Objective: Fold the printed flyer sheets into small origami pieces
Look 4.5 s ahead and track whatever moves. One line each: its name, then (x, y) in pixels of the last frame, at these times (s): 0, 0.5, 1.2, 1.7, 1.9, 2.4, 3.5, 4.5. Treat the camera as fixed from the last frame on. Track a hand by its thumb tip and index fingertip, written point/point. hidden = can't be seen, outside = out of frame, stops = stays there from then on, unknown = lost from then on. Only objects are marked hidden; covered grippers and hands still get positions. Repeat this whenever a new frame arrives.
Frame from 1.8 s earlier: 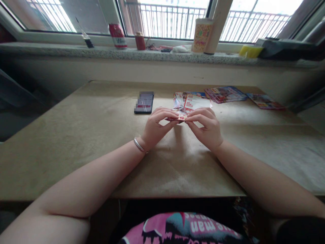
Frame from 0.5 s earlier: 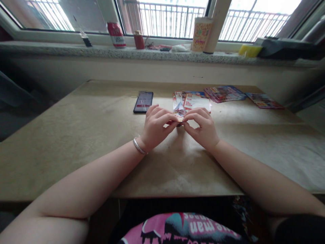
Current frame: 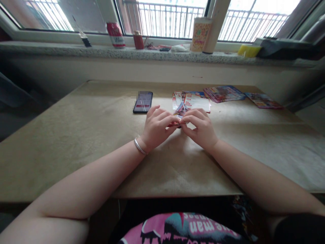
left hand: (179, 124)/(178, 124) (179, 124)/(178, 125) (178, 123)/(176, 126) (177, 123)/(175, 126) (177, 123)/(175, 125) (179, 124)/(176, 125) (170, 124)/(176, 126) (174, 132)/(177, 130)
right hand: (182, 123)/(180, 125) (184, 124)/(182, 126) (186, 122)/(184, 124) (186, 122)/(184, 122) (190, 120)/(188, 118) (185, 121)/(184, 123) (192, 113)/(194, 106) (191, 124)/(189, 126)

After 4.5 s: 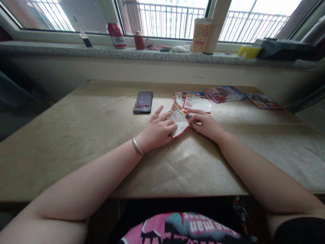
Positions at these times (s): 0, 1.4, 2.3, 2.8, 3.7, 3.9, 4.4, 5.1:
left hand: (174, 132)/(178, 130) (179, 135)/(181, 132) (176, 133)/(181, 130) (176, 134)/(181, 129) (179, 140)/(179, 118) (178, 137)/(179, 126) (178, 135)/(174, 132) (180, 139)/(184, 112)
right hand: (191, 124)/(189, 126) (185, 123)/(186, 121) (187, 118)/(192, 119) (186, 121)/(190, 122) (185, 124)/(190, 126) (186, 124)/(193, 126) (185, 124)/(192, 126) (184, 128)/(182, 127)

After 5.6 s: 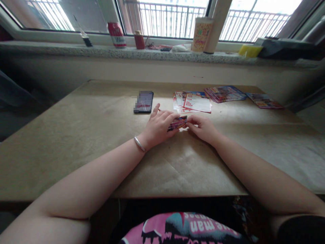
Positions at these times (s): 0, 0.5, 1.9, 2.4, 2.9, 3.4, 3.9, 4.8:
left hand: (179, 129)/(179, 118) (179, 126)/(175, 122) (179, 123)/(181, 122) (178, 121)/(176, 121) (179, 123)/(179, 126) (180, 124)/(178, 126) (179, 125)/(177, 129) (178, 124)/(176, 126)

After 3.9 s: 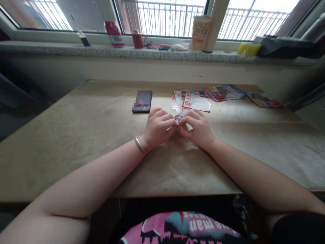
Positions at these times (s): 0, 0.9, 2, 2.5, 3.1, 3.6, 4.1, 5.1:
left hand: (177, 124)/(176, 128) (176, 123)/(174, 126) (168, 123)/(175, 125) (172, 124)/(175, 123) (174, 127)/(174, 123) (176, 131)/(178, 128) (176, 130)/(173, 131) (177, 132)/(182, 131)
right hand: (181, 126)/(180, 127) (184, 123)/(184, 124) (190, 118)/(189, 109) (193, 118)/(191, 119) (188, 128)/(184, 125) (186, 131)/(183, 127) (187, 130)/(184, 127) (187, 121)/(185, 122)

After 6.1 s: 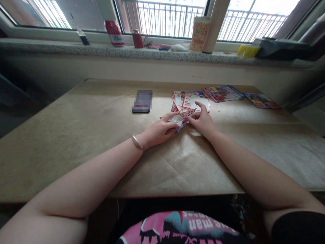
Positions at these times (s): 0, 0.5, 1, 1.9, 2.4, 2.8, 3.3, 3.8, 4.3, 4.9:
left hand: (175, 130)/(180, 131) (175, 131)/(182, 123) (175, 130)/(176, 123) (173, 126)/(179, 124) (173, 125)/(179, 122) (172, 128)/(175, 117) (173, 135)/(183, 124) (172, 137)/(180, 131) (175, 138)/(184, 131) (175, 136)/(183, 132)
right hand: (185, 117)/(191, 106) (185, 117)/(185, 116) (187, 117)/(188, 114) (190, 110)/(190, 114) (187, 119)/(188, 116) (186, 119)/(184, 115) (183, 124)/(182, 121) (184, 125)/(184, 123) (186, 120)/(185, 116) (186, 122)/(184, 119)

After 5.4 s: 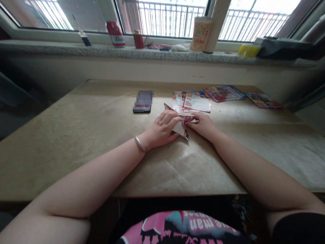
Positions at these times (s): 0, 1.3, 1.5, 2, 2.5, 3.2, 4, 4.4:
folded printed flyer origami piece: (180, 123) (179, 122) (178, 121) (176, 119) stops
left hand: (179, 134)/(182, 121) (178, 133)/(181, 113) (176, 131)/(179, 111) (178, 124)/(175, 118) (178, 123)/(173, 119) (179, 122)/(175, 122) stops
right hand: (187, 123)/(185, 120) (184, 121)/(182, 121) (185, 119)/(182, 120) (182, 120)/(181, 119) (182, 121)/(178, 119) (181, 122)/(178, 120) (181, 123)/(179, 122) (181, 122)/(180, 122)

